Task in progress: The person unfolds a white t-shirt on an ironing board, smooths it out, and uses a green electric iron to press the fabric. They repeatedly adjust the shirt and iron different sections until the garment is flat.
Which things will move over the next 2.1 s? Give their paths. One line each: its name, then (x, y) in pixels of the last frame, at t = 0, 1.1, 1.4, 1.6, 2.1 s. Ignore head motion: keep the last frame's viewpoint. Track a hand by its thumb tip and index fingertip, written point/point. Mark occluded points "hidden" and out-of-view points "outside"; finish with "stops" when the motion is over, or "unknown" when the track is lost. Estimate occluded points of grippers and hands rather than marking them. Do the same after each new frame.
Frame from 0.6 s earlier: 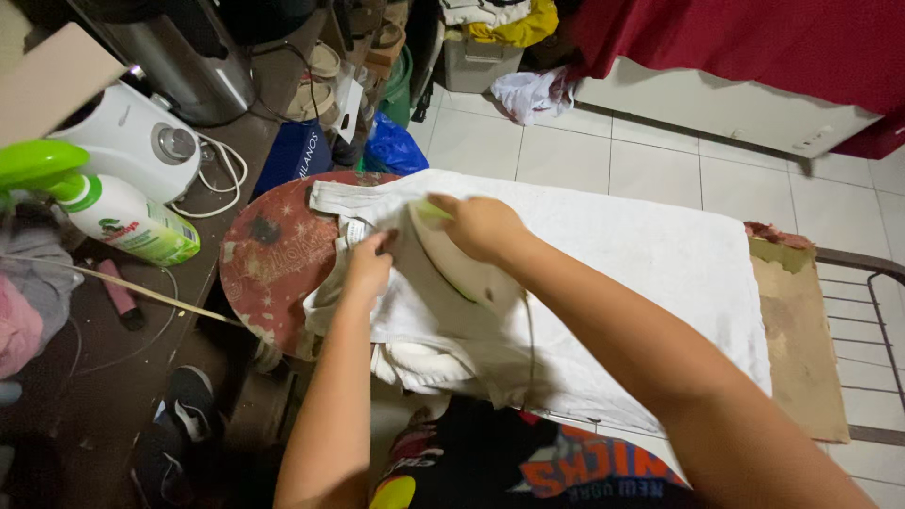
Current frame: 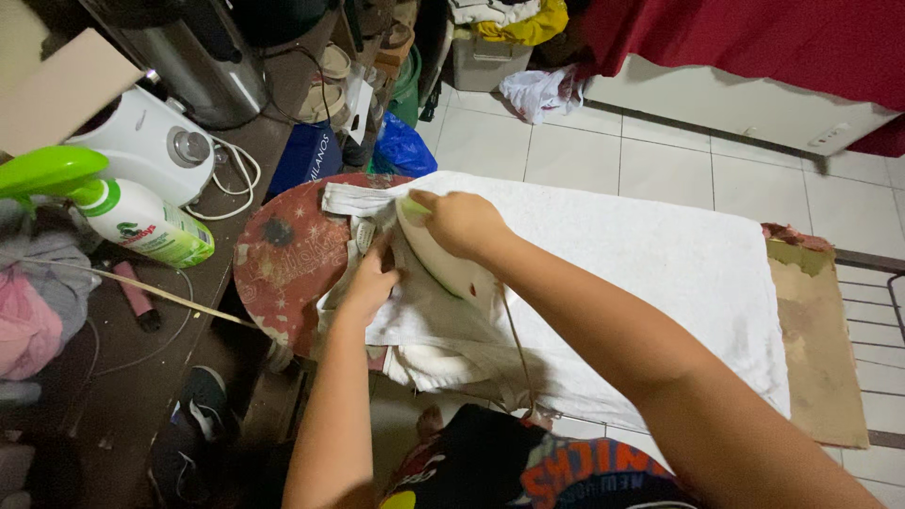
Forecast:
green and white electric iron: (445, 254) (535, 272) (526, 244) (598, 293) (626, 242)
right hand: (426, 219)/(412, 191) (532, 237)/(523, 206) (534, 206)/(523, 176) (606, 258)/(595, 222) (650, 211)/(648, 178)

